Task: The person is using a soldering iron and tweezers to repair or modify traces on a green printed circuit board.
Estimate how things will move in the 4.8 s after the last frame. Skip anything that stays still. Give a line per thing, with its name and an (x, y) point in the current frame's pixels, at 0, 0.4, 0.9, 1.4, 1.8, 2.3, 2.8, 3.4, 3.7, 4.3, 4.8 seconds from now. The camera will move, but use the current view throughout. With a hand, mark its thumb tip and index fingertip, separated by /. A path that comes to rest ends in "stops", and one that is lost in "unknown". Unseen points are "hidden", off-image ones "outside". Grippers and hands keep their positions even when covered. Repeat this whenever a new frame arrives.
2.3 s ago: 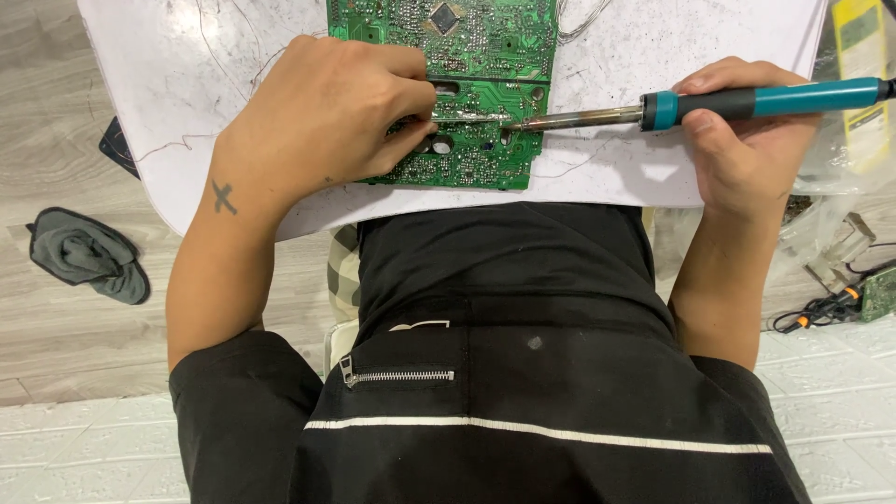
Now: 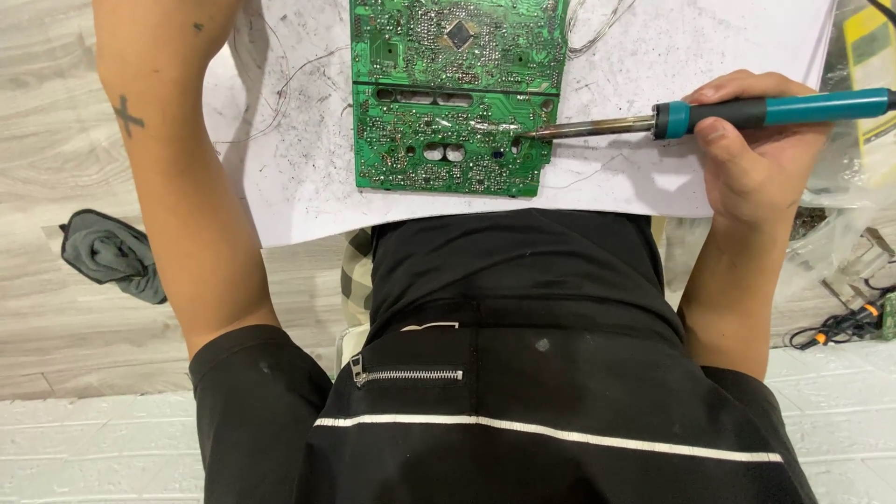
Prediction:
teal soldering iron: (708, 118) (708, 119) (707, 117) (706, 115) (705, 116) (706, 116) (702, 117) (702, 117) (701, 116) (700, 119) (698, 134)
metal tweezers: hidden hidden (350, 1) (454, 99) (454, 103) (453, 106) (452, 107) (426, 67) (417, 58) (420, 59) (420, 99)
left hand: (104, 0)/(77, 24) outside/(146, 9) (373, 13)/outside (443, 106)/(444, 98) (441, 106)/(443, 99) (438, 105)/(440, 98) (438, 111)/(444, 101) (415, 73)/(419, 55) (403, 68)/(407, 44) (410, 71)/(412, 48) (406, 109)/(422, 89)
right hand: (700, 128)/(721, 98) (699, 128)/(720, 98) (699, 130)/(719, 97) (700, 126)/(719, 97) (697, 129)/(717, 96) (698, 128)/(721, 95) (693, 129)/(718, 97) (694, 129)/(717, 97) (695, 128)/(718, 96) (694, 131)/(709, 101) (681, 151)/(701, 119)

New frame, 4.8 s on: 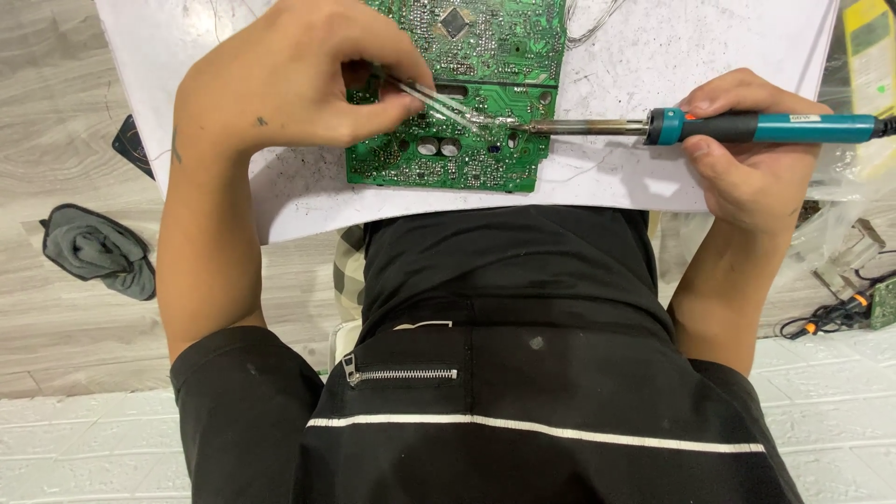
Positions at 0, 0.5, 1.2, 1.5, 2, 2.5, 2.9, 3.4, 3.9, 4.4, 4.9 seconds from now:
teal soldering iron: (703, 127) (704, 123) (702, 124) (706, 122) (704, 118) (703, 112) (703, 112) (707, 108) stops
metal tweezers: (417, 92) (408, 95) (442, 100) (442, 99) (444, 96) (446, 93) (448, 89) (453, 85) (458, 80) stops
green circuit board: (452, 81) (452, 81) (452, 81) (452, 81) (450, 77) (449, 76) (448, 74) (445, 70) stops
left hand: (402, 103)/(418, 81) (409, 108)/(421, 88) (435, 106)/(449, 94) (432, 105)/(446, 93) (433, 101)/(446, 93) (436, 96)/(445, 87) (435, 94)/(445, 81) (437, 91)/(449, 74) (444, 86)/(451, 72) (443, 80)/(444, 77) (443, 80)/(444, 77)
right hand: (685, 145)/(706, 112) (689, 143)/(711, 110) (691, 140)/(707, 107) (695, 138)/(712, 107) (691, 135)/(711, 101) (697, 128)/(713, 93) (694, 127)/(716, 93) (704, 122)/(723, 85) (709, 110)/(724, 77) (708, 117)/(719, 79) (705, 117)/(722, 80)

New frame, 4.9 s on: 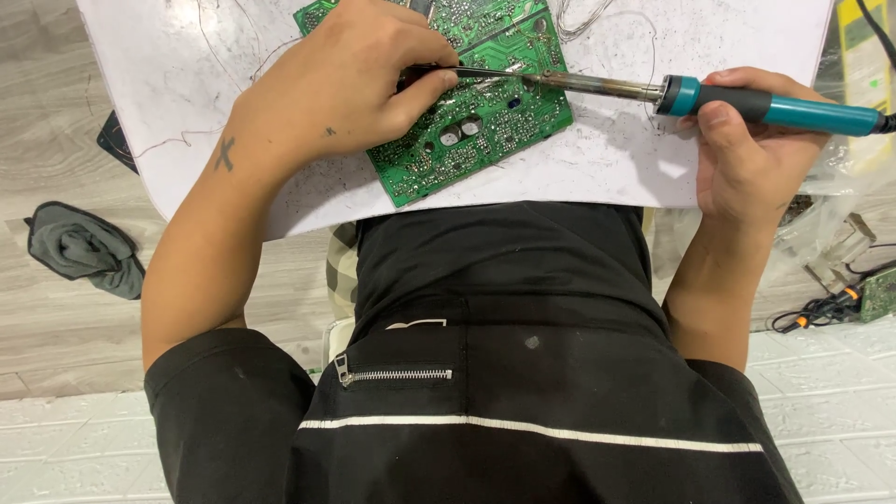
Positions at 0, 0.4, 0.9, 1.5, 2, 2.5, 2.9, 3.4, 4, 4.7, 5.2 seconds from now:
metal tweezers: (454, 70) (456, 69) (457, 73) (454, 91) (455, 92) (458, 88) (457, 84) (456, 85) (457, 84) (453, 79) (452, 78)
left hand: (443, 73)/(443, 70) (442, 75)/(444, 68) (439, 79)/(449, 70) (435, 95)/(449, 87) (435, 95)/(448, 91) (436, 91)/(445, 86) (435, 89)/(444, 84) (434, 92)/(440, 86) (435, 89)/(440, 86) (427, 82)/(440, 78) (428, 84)/(438, 75)
right hand: (707, 115)/(725, 77) (710, 112)/(728, 79) (711, 112)/(726, 78) (713, 120)/(723, 89) (705, 123)/(723, 89) (704, 125)/(716, 89) (703, 126)/(711, 90) (704, 122)/(719, 87) (704, 116)/(717, 84) (707, 107)/(721, 77) (713, 109)/(721, 78)

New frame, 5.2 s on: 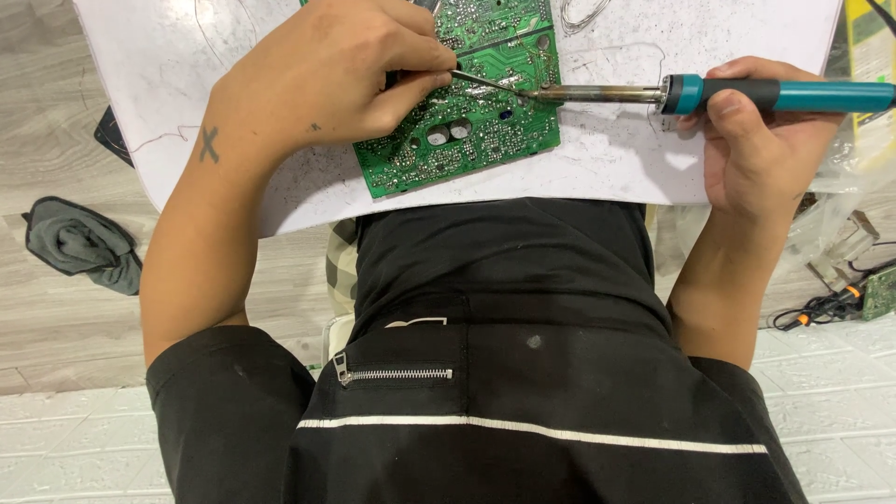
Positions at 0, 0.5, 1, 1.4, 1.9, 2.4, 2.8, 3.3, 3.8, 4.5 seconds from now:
teal soldering iron: (715, 94) (726, 90) (728, 90) (720, 89) (716, 90) (734, 87) (735, 86) (729, 87) (732, 89) (725, 84)
metal tweezers: (451, 71) (443, 64) (301, 16) (97, 67) (146, 39) (220, 101) (347, 78) (506, 50) (492, 66) (487, 63)
left hand: (427, 78)/(437, 68) (424, 70)/(425, 67) (300, 30)/(296, 1) (109, 81)/(115, 61) (151, 51)/(145, 36) (222, 109)/(210, 100) (445, 40)/(402, 65) (468, 48)/(463, 52) (486, 52)/(457, 62) (472, 54)/(473, 49)
right hand: (718, 103)/(726, 71) (732, 96)/(740, 68) (741, 89)/(740, 67) (732, 91)/(734, 69) (725, 90)/(730, 70) (758, 84)/(754, 66) (753, 81)/(750, 66) (746, 84)/(751, 65) (751, 86)/(756, 67) (742, 79)/(737, 65)

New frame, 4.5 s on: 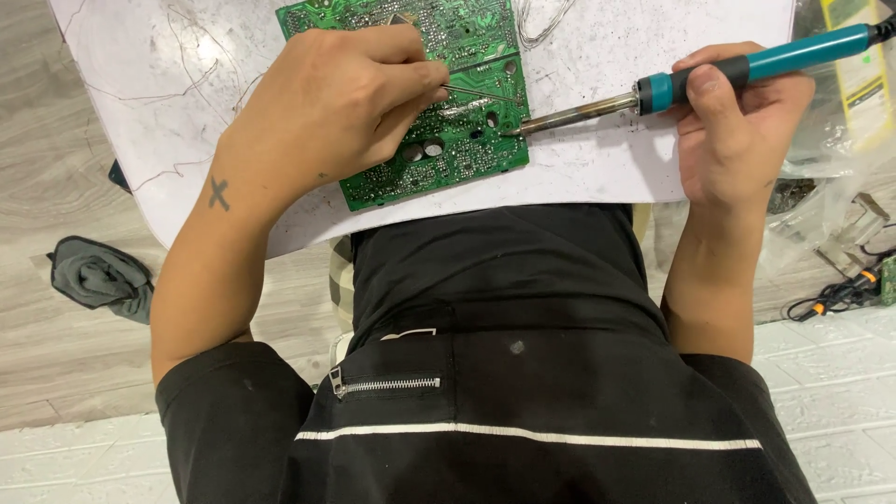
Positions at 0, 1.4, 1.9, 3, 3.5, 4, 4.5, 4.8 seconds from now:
metal tweezers: (445, 88) (435, 82) (452, 94) (424, 96) (429, 95) (433, 92) (438, 105) (440, 107)
green circuit board: (414, 84) (414, 77) (405, 76) stops
left hand: (430, 81)/(431, 77) (421, 77)/(418, 72) (436, 90)/(429, 89) (409, 99)/(424, 90) (405, 98)/(417, 85) (420, 94)/(425, 96) (422, 104)/(421, 120) (422, 106)/(425, 118)
right hand: (701, 80)/(696, 66) (714, 70)/(712, 55) (711, 66)/(706, 53) (696, 58)/(692, 57) (696, 63)/(690, 62) (696, 60)/(687, 59) (702, 60)/(695, 59) (693, 64)/(690, 64)

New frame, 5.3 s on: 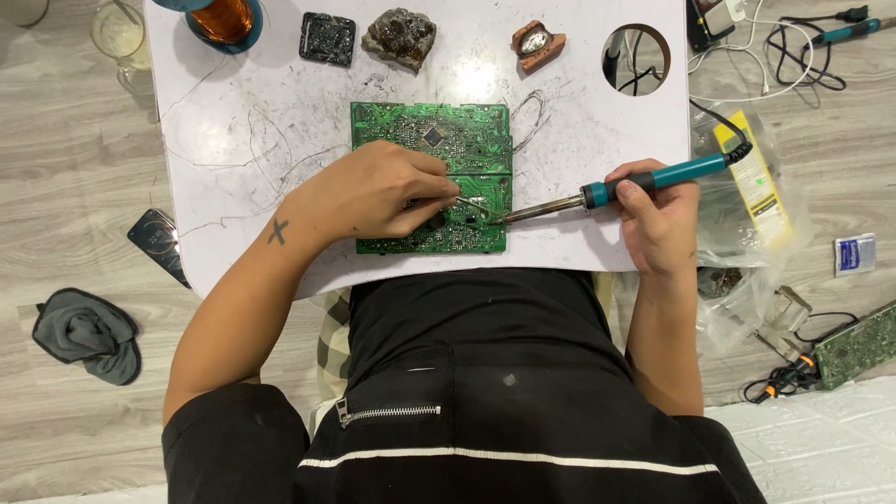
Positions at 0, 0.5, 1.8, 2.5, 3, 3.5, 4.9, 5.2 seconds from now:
left hand: (442, 197)/(445, 204) (444, 198)/(443, 210) (443, 201)/(417, 211) (441, 203)/(423, 216) (438, 199)/(427, 214) (442, 202)/(430, 211) (424, 205)/(427, 203) (428, 202)/(430, 201)

